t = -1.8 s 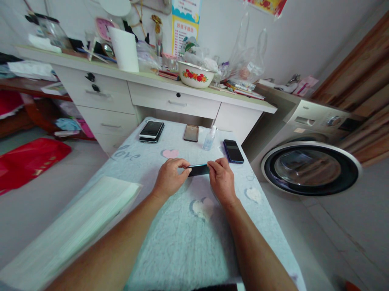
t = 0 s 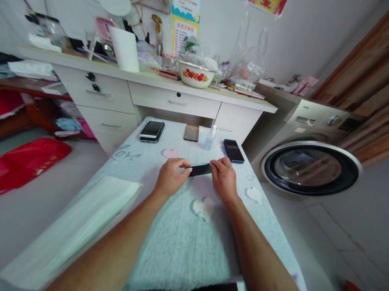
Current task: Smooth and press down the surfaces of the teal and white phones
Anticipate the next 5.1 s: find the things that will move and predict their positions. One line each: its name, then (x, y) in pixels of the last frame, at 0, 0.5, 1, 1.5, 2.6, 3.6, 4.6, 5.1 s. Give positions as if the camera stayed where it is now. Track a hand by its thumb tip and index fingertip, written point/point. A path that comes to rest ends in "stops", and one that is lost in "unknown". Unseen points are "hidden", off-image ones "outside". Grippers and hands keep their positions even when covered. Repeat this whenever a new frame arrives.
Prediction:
right hand: (214, 164)/(208, 163) (215, 164)/(210, 162) (215, 164)/(210, 162) (215, 164)/(210, 162) (205, 167)/(199, 166) (210, 166)/(204, 162) (215, 163)/(211, 161) (216, 163)/(211, 161)

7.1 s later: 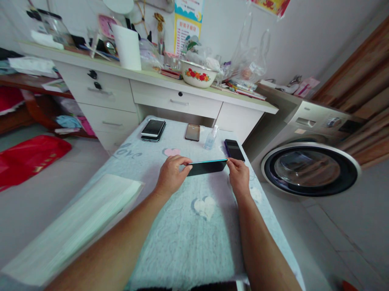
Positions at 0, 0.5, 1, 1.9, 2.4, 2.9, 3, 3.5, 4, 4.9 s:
teal gradient smartphone: (203, 167) (203, 167) (203, 167) (203, 167) (203, 166) (204, 166) (204, 167) (206, 173) (204, 178) (201, 179)
left hand: (190, 166)/(192, 165) (189, 166)/(191, 165) (190, 166)/(191, 165) (190, 166)/(192, 164) (188, 163)/(190, 162) (188, 166)/(189, 165) (187, 168)/(188, 168) (186, 179)/(189, 178) (181, 185)/(188, 184) (190, 189)/(191, 170)

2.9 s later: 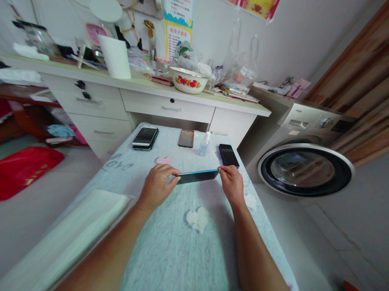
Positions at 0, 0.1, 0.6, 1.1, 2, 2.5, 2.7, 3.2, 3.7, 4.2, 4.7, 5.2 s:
teal gradient smartphone: (196, 176) (196, 177) (198, 183) (197, 187) (194, 188) stops
left hand: (178, 177)/(180, 176) (178, 180)/(179, 179) (177, 191)/(180, 190) (172, 197)/(179, 196) (183, 201)/(183, 179) (182, 203)/(181, 183) (182, 204)/(181, 183) (182, 204)/(181, 183) (178, 205)/(180, 181) stops
right hand: (221, 170)/(217, 169) (221, 170)/(217, 170) (221, 177)/(219, 178) (213, 180)/(210, 181) (209, 179)/(206, 183) (197, 185)/(194, 189) (189, 190)/(188, 192) (203, 182)/(199, 185) (210, 180)/(207, 185) (201, 186)/(198, 191) (195, 192)/(195, 199) (196, 196)/(192, 198)

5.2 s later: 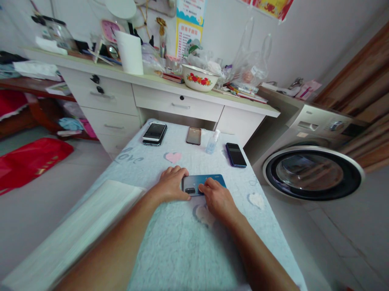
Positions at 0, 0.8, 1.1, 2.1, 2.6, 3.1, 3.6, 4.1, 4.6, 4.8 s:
right hand: (206, 191)/(201, 194) (210, 183)/(205, 184) (201, 186)/(197, 186) (218, 177)/(215, 180) (205, 180)/(202, 181) (212, 177)/(209, 179) (220, 175)/(217, 180) (222, 177)/(219, 182) (211, 182)/(209, 186) (208, 185)/(205, 188)

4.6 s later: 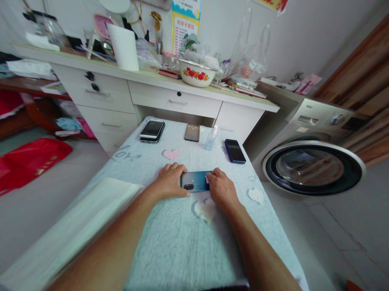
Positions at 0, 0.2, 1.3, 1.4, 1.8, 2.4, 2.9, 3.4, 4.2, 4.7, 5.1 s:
right hand: (210, 178)/(208, 182) (207, 181)/(204, 184) (218, 174)/(215, 178) (217, 175)/(214, 178) (211, 178)/(207, 181) (207, 188)/(201, 188) (205, 187)/(201, 184) (205, 186)/(200, 186) (204, 188)/(198, 186) (215, 180)/(210, 179) (217, 180)/(212, 178)

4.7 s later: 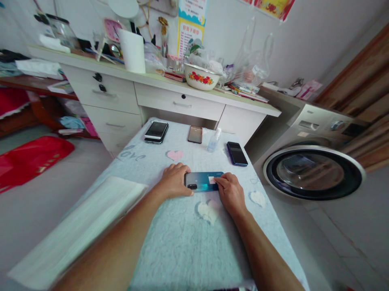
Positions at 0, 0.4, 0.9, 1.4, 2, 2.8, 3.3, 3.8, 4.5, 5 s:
right hand: (218, 182)/(213, 180) (220, 182)/(215, 180) (210, 186)/(205, 185) (218, 183)/(213, 182) (219, 181)/(213, 182) (221, 178)/(215, 179) (213, 178)/(210, 183) (210, 179)/(205, 181) (226, 173)/(221, 175) (229, 181)/(224, 182)

